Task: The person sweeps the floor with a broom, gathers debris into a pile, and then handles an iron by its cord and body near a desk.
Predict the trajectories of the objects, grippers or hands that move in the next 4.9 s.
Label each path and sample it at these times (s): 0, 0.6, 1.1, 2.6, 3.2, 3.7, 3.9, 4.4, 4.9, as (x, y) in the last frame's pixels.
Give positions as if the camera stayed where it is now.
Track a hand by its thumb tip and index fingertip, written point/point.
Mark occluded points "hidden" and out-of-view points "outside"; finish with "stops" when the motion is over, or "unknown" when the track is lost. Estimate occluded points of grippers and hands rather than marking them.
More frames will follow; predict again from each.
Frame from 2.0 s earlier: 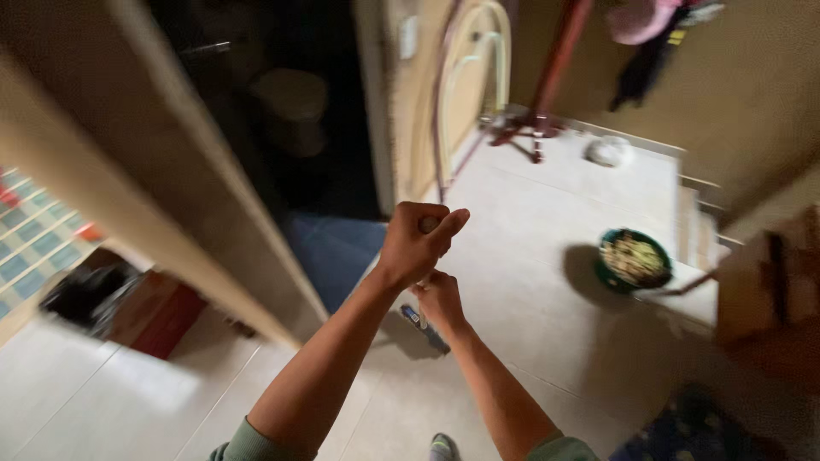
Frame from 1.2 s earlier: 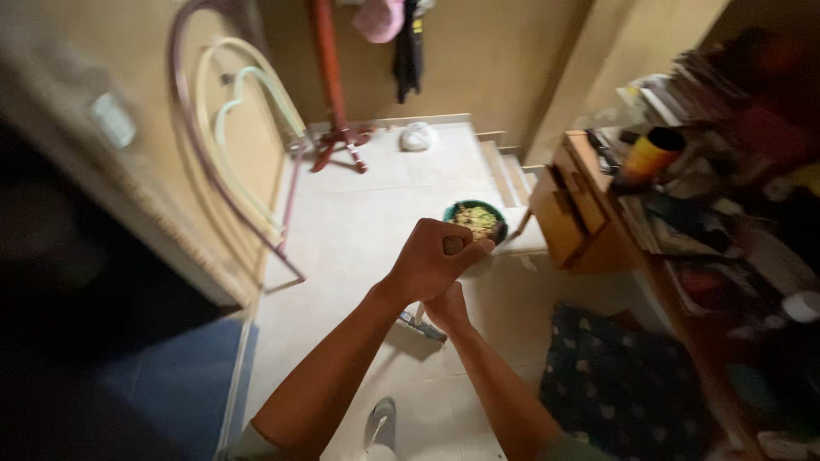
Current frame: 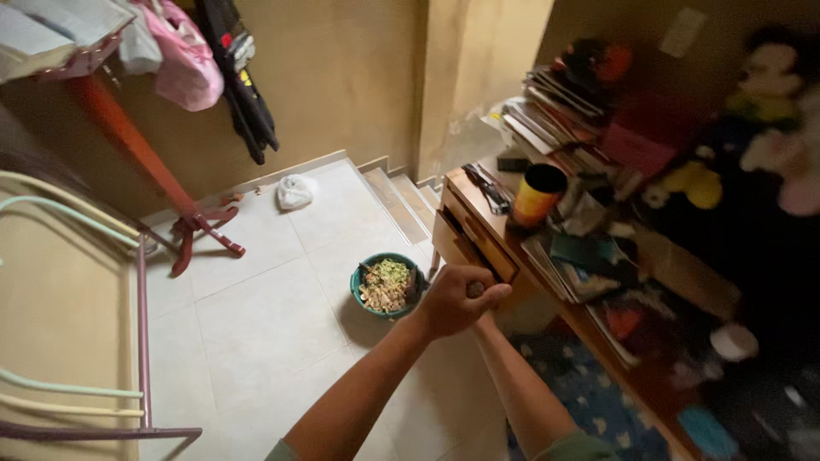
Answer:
broom with wooden handle: (474, 291) (476, 267) (451, 314) (514, 396) outside outside outside outside outside
blue patterned pet cushion: (583, 397) (583, 397) (583, 397) (583, 397) (583, 397) (583, 397) (583, 397) (583, 397) outside
left hand: (508, 288)/(487, 302) (498, 252)/(484, 272) (506, 197)/(495, 229) (608, 450)/(578, 454) outside outside outside outside outside
right hand: (472, 269)/(460, 275) (473, 253)/(459, 246) (437, 286)/(436, 269) (549, 379)/(527, 369) outside/(563, 460) outside outside outside outside

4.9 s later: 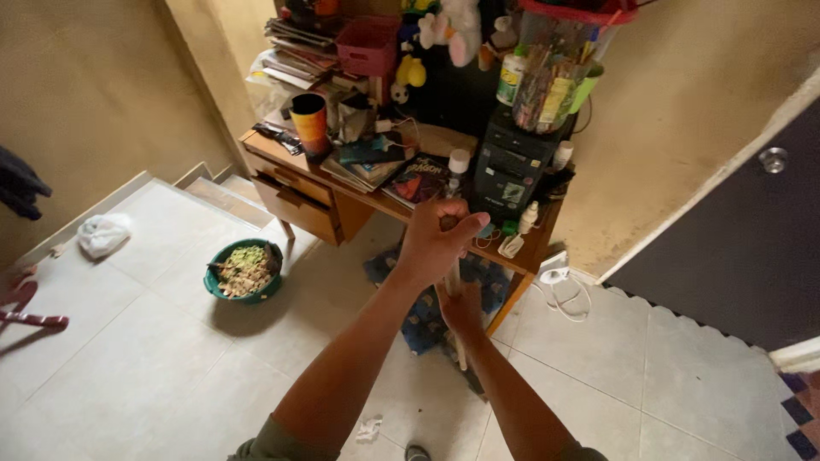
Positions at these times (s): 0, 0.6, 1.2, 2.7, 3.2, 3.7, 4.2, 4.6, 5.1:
broom with wooden handle: (455, 292) (451, 319) (416, 312) (431, 302) (444, 264) (450, 273) (459, 314) (446, 297) (451, 281)
blue patterned pet cushion: (436, 295) (430, 284) (404, 269) (387, 283) (384, 282) (389, 282) (376, 283) (382, 285) (354, 290)
flat red mat: hidden hidden hidden (462, 283) hidden hidden hidden (408, 237) (395, 248)
left hand: (484, 217)/(458, 243) (466, 231)/(444, 254) (453, 229)/(435, 255) (422, 218)/(421, 237) (461, 264)/(451, 276) (460, 268)/(444, 282) (477, 257)/(457, 270) (459, 287)/(457, 290) (457, 278)/(449, 288)
right hand: (436, 281)/(447, 298) (432, 277)/(438, 276) (398, 270)/(398, 253) (413, 277)/(408, 266) (431, 276)/(431, 261) (436, 291)/(437, 275) (437, 289)/(440, 270) (437, 304)/(439, 287) (418, 303)/(425, 279)

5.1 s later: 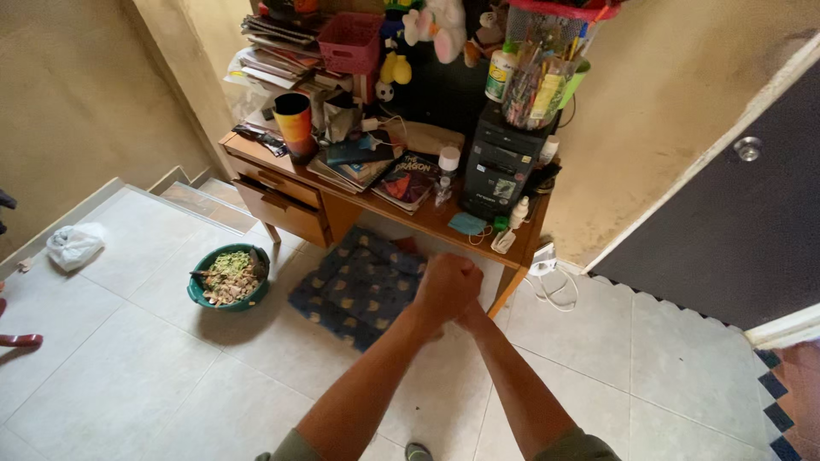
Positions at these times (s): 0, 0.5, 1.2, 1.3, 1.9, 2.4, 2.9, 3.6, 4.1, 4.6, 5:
broom with wooden handle: (464, 275) (435, 317) (453, 254) (457, 252) (467, 249) (478, 293) (450, 318) (478, 305) (498, 297) (517, 317) (553, 320)
blue patterned pet cushion: (363, 289) (348, 296) (353, 305) stops
flat red mat: (407, 246) (400, 302) (407, 346) stops
left hand: (473, 273)/(465, 283) (485, 239)/(467, 257) (521, 260)/(503, 273) (522, 257)/(504, 270) (511, 270)/(499, 286) (515, 319)/(512, 326) (500, 369)/(489, 384) (499, 333)/(492, 343) (503, 324)/(490, 337) (533, 325)/(518, 339) (566, 333)/(558, 339)
right hand: (429, 299)/(434, 275) (423, 289)/(430, 260) (445, 276)/(438, 275) (447, 274)/(440, 273) (460, 278)/(459, 277) (459, 316)/(458, 315) (450, 340)/(448, 336) (466, 325)/(475, 325) (482, 314)/(478, 310) (487, 331)/(486, 320) (499, 350)/(498, 326)

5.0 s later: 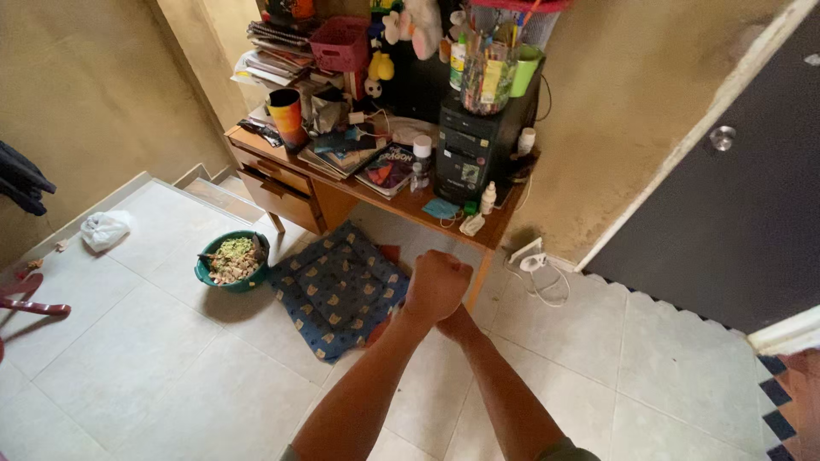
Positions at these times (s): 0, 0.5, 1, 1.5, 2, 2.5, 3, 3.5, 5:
broom with wooden handle: (459, 271) (442, 298) (434, 333) (430, 355) (382, 450) outside outside outside outside
crumpled white paper scrap: (340, 414) (340, 414) (340, 414) (340, 414) (339, 431) outside outside outside outside
left hand: (456, 275)/(447, 279) (463, 295)/(451, 320) (454, 340)/(446, 367) (454, 360)/(446, 383) (398, 346)/(394, 371) (322, 404)/(328, 438) outside outside outside
right hand: (417, 303)/(421, 283) (407, 329)/(408, 308) (397, 368)/(392, 347) (415, 364)/(416, 337) (345, 389)/(341, 355) (315, 404)/(297, 405) outside/(258, 450) outside outside

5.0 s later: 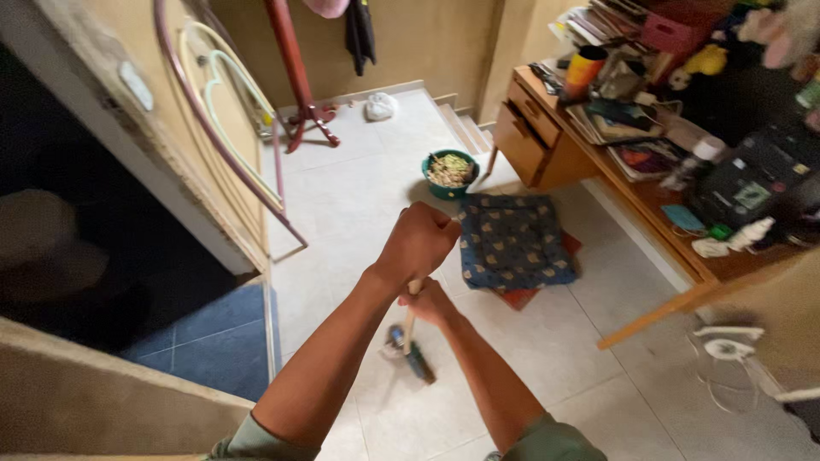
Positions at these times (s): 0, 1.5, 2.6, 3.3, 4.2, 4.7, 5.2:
broom with wooden handle: (411, 314) (495, 151) (540, 94) (571, 99) (537, 62) (547, 41) (522, 73)
left hand: (454, 227)/(430, 249) (566, 48)/(546, 69) (608, 5)/(589, 23) outside/(620, 21) outside outside/(559, 6) (561, 4)/(552, 21)
right hand: (396, 287)/(399, 292) (502, 131)/(495, 125) (544, 101)/(543, 114) (566, 115)/(570, 121) (541, 87)/(547, 84) (522, 68)/(524, 67) (512, 78)/(511, 75)

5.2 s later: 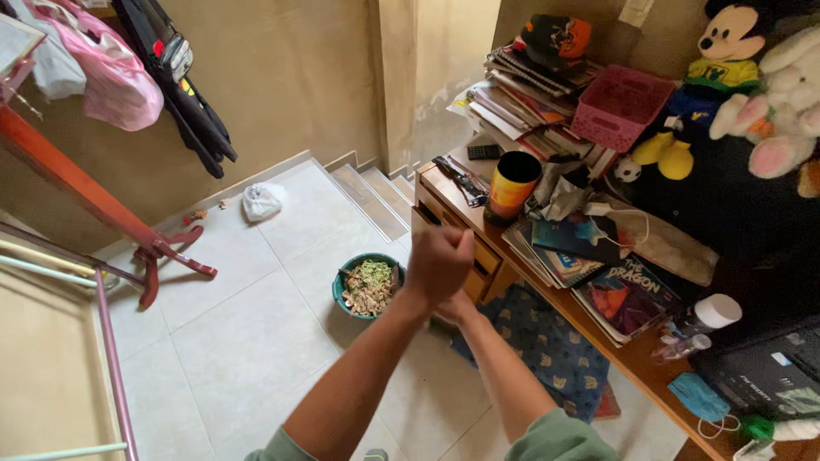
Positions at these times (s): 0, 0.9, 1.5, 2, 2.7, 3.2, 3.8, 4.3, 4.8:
broom with wooden handle: (429, 320) (441, 314) outside outside outside outside outside outside outside
left hand: (468, 233)/(460, 265) (459, 320)/(444, 345) outside outside outside outside outside outside outside
right hand: (415, 288)/(412, 270) (416, 325)/(414, 304) (373, 426)/(374, 387) outside/(403, 440) outside/(434, 458) outside (307, 452)/(308, 437) outside outside

